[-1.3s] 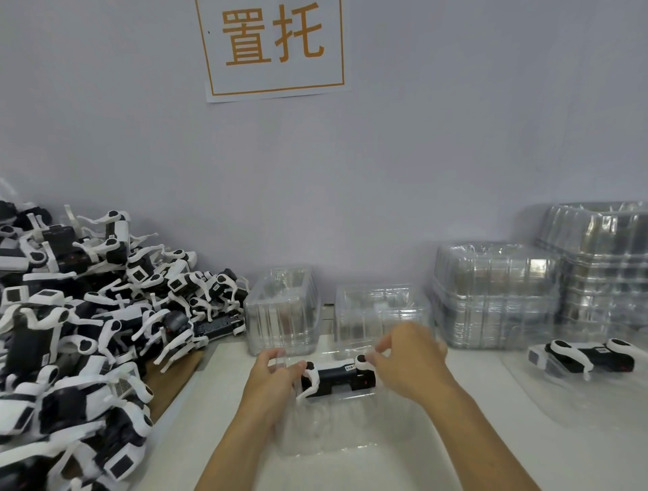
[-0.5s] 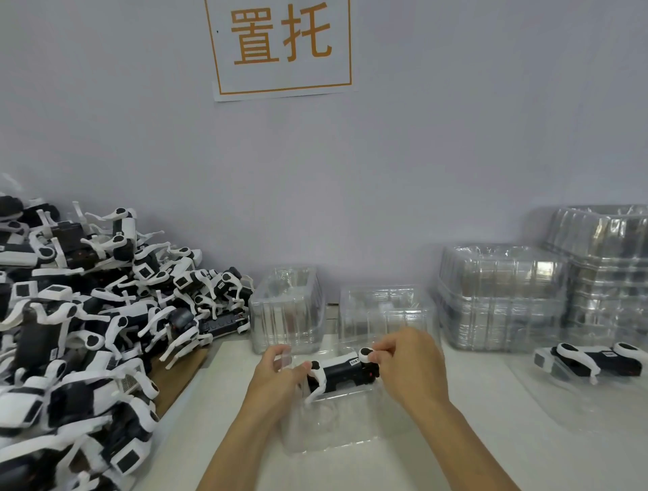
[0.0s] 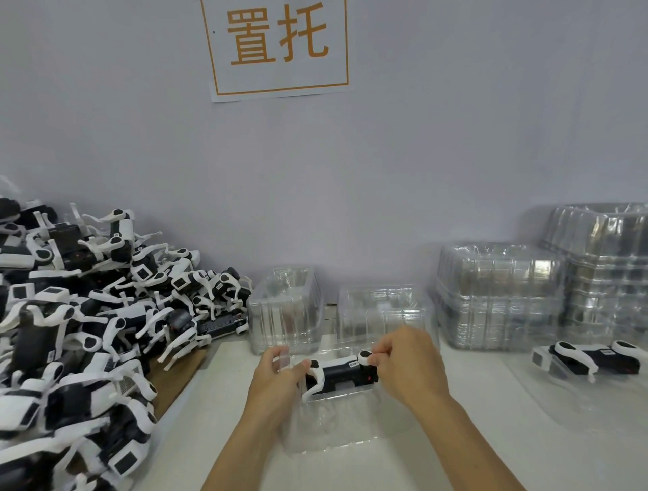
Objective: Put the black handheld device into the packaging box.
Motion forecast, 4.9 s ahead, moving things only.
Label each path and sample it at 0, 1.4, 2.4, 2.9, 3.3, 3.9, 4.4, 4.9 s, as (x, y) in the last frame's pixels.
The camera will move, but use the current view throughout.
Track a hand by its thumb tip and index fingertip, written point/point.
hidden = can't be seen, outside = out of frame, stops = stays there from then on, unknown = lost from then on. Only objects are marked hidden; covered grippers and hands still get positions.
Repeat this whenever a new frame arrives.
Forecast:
left hand: (306, 353)/(290, 340) (297, 353)/(290, 340) (293, 358)/(293, 343) (293, 359)/(294, 345) (294, 360)/(293, 345) (293, 359)/(293, 344) (292, 359)/(292, 344) (289, 355)/(289, 340)
right hand: (373, 353)/(369, 360) (315, 364)/(310, 366) (366, 356)/(348, 364) (317, 365)/(312, 350) (333, 358)/(317, 351) (360, 356)/(329, 350) (367, 366)/(330, 359) (344, 371)/(323, 383)

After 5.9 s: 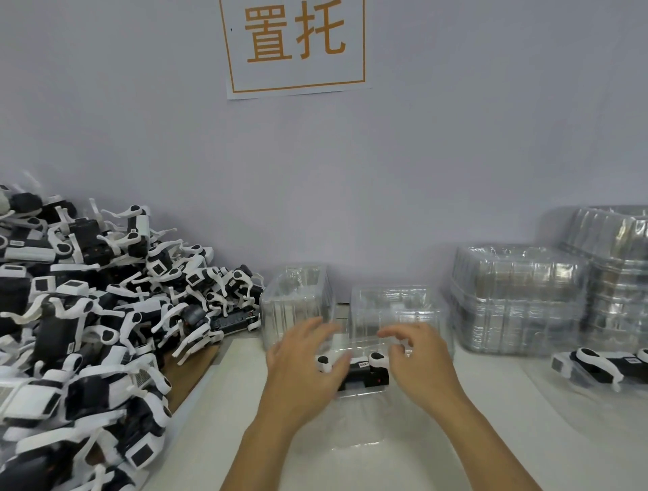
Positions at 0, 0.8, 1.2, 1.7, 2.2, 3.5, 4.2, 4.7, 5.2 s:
black and white robot dog device: (353, 374) (354, 375) (349, 375) (328, 326) (313, 305) (316, 309) (351, 324) (351, 326) (347, 327)
clear plastic packaging tray: (354, 397) (356, 398) (355, 393) (327, 344) (305, 314) (306, 316) (344, 330) stops
left hand: (350, 349)/(344, 322) (367, 424)/(352, 353) (363, 417)/(350, 358) (327, 340)/(319, 316) (273, 309)/(323, 325) (277, 312)/(318, 323) (313, 321)/(335, 319) (320, 322)/(334, 319) (325, 326)/(336, 316)
right hand: (395, 345)/(372, 335) (386, 345)/(368, 340) (386, 343)/(368, 337) (419, 326)/(400, 316) (333, 341)/(330, 319) (336, 345)/(333, 326) (363, 302)/(364, 290) (364, 301)/(366, 294) (366, 306)/(369, 299)

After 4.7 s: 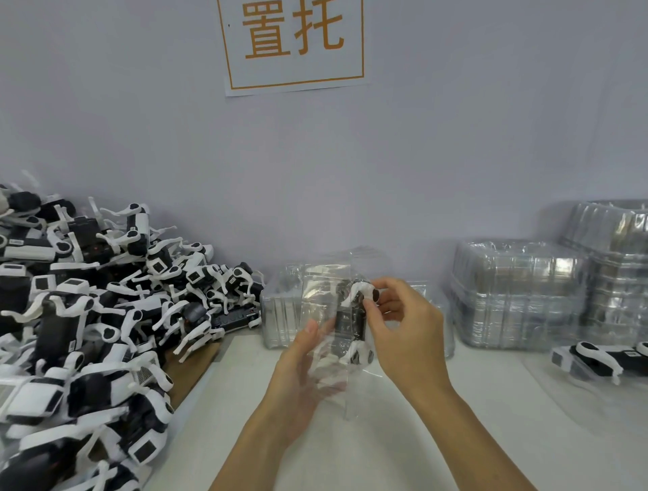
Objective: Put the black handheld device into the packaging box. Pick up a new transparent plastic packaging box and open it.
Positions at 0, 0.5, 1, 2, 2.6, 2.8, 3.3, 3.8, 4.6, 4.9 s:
black and white robot dog device: (351, 322) (346, 323) (360, 348) (380, 375) (445, 371) (590, 364) stops
clear plastic packaging tray: (343, 328) (343, 329) (366, 364) (387, 401) (460, 392) (599, 389) stops
stack of clear plastic trays: (403, 320) (403, 320) (403, 320) (403, 320) (403, 320) (403, 320) (403, 320) (403, 320) (408, 315) (422, 316)
left hand: (321, 318)/(334, 315) (326, 322)/(337, 312) (374, 386)/(354, 329) (328, 356)/(322, 359) (332, 348)/(357, 359) (307, 359)/(324, 363) (311, 358)/(325, 363) (375, 329)/(375, 306) (387, 292)/(395, 294) (396, 286)/(404, 292)
right hand: (365, 297)/(366, 289) (366, 302)/(370, 295) (424, 285)/(419, 300) (411, 351)/(425, 337) (337, 337)/(325, 319) (320, 372)/(302, 343) (397, 344)/(395, 318) (472, 336)/(476, 317) (444, 331)/(460, 336) (428, 321)/(427, 329)

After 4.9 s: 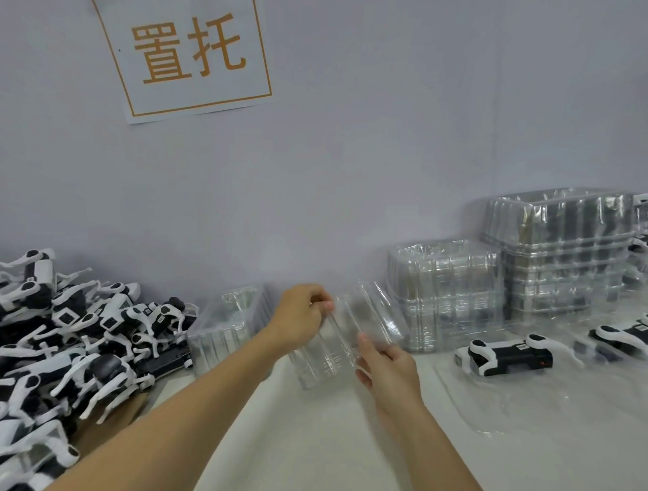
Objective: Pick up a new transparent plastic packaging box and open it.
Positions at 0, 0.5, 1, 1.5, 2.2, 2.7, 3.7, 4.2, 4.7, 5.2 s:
stack of clear plastic trays: (347, 334) (347, 335) (349, 335) (346, 338) (331, 345) stops
clear plastic packaging tray: hidden hidden hidden (327, 276) (294, 317) (284, 329) (278, 360) (287, 375) (293, 448) (312, 438)
left hand: (325, 304)/(331, 311) (326, 300)/(332, 308) (339, 305)/(337, 305) (311, 282)/(317, 270) (290, 335)/(289, 318) (293, 353)/(302, 333) (228, 340)/(230, 351) (244, 350)/(249, 368) (142, 357)/(120, 359) (98, 381)/(102, 378)
right hand: (357, 337)/(358, 345) (361, 339)/(366, 352) (363, 338)/(367, 351) (366, 341)/(359, 364) (351, 356)/(352, 398) (374, 297)/(354, 315) (323, 349)/(334, 332) (329, 339)/(340, 327) (333, 372)/(344, 382) (351, 360)/(360, 380)

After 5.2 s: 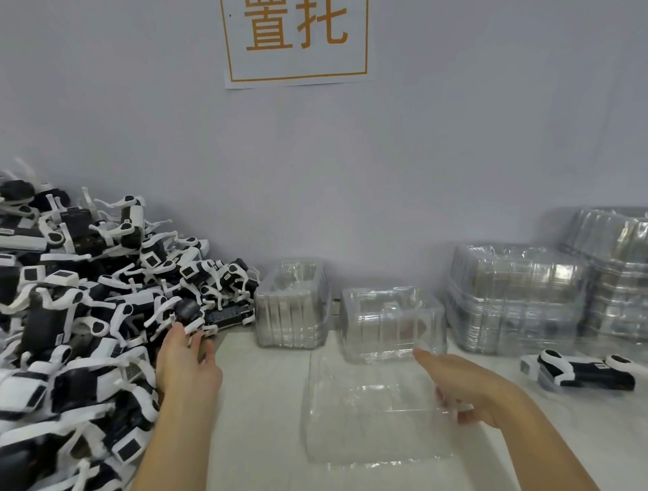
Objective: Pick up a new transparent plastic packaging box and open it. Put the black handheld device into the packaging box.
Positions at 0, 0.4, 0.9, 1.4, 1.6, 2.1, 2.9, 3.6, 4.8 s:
black and white robot dog device: (186, 315) (184, 316) (196, 318) (220, 314) (234, 273) (319, 269) (380, 293) (370, 320) (363, 358)
left hand: (184, 319)/(183, 318) (181, 329)/(172, 326) (195, 310)/(186, 308) (190, 317)/(215, 310) (190, 280)/(215, 278) (297, 265)/(313, 275) (331, 274)/(329, 265) (334, 296)/(342, 295) (332, 337)/(341, 348)
right hand: (415, 345)/(418, 366) (413, 347)/(414, 365) (411, 347)/(411, 367) (410, 348)/(412, 371) (409, 347)/(411, 371) (416, 315)/(415, 337) (390, 316)/(394, 290) (367, 328)/(367, 298) (357, 362)/(354, 342)

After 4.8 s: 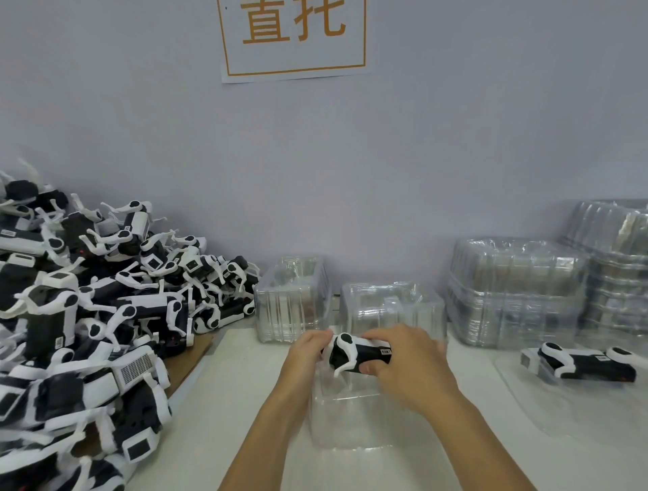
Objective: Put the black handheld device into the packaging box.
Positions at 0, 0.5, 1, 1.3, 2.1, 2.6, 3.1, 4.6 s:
black and white robot dog device: (362, 352) (363, 356) (364, 364) (364, 369) (361, 372) (362, 373) (366, 374) (372, 367)
left hand: (331, 332)/(341, 343) (330, 338)/(336, 346) (330, 354)/(335, 343) (325, 366)/(334, 344) (323, 371)/(333, 346) (325, 369)/(335, 345) (352, 348)/(338, 341) (346, 347)/(334, 336)
right hand: (357, 357)/(353, 336) (359, 364)/(353, 340) (361, 371)/(359, 338) (362, 371)/(361, 340) (323, 358)/(332, 345) (329, 361)/(337, 346) (349, 348)/(337, 352) (411, 347)/(401, 345)

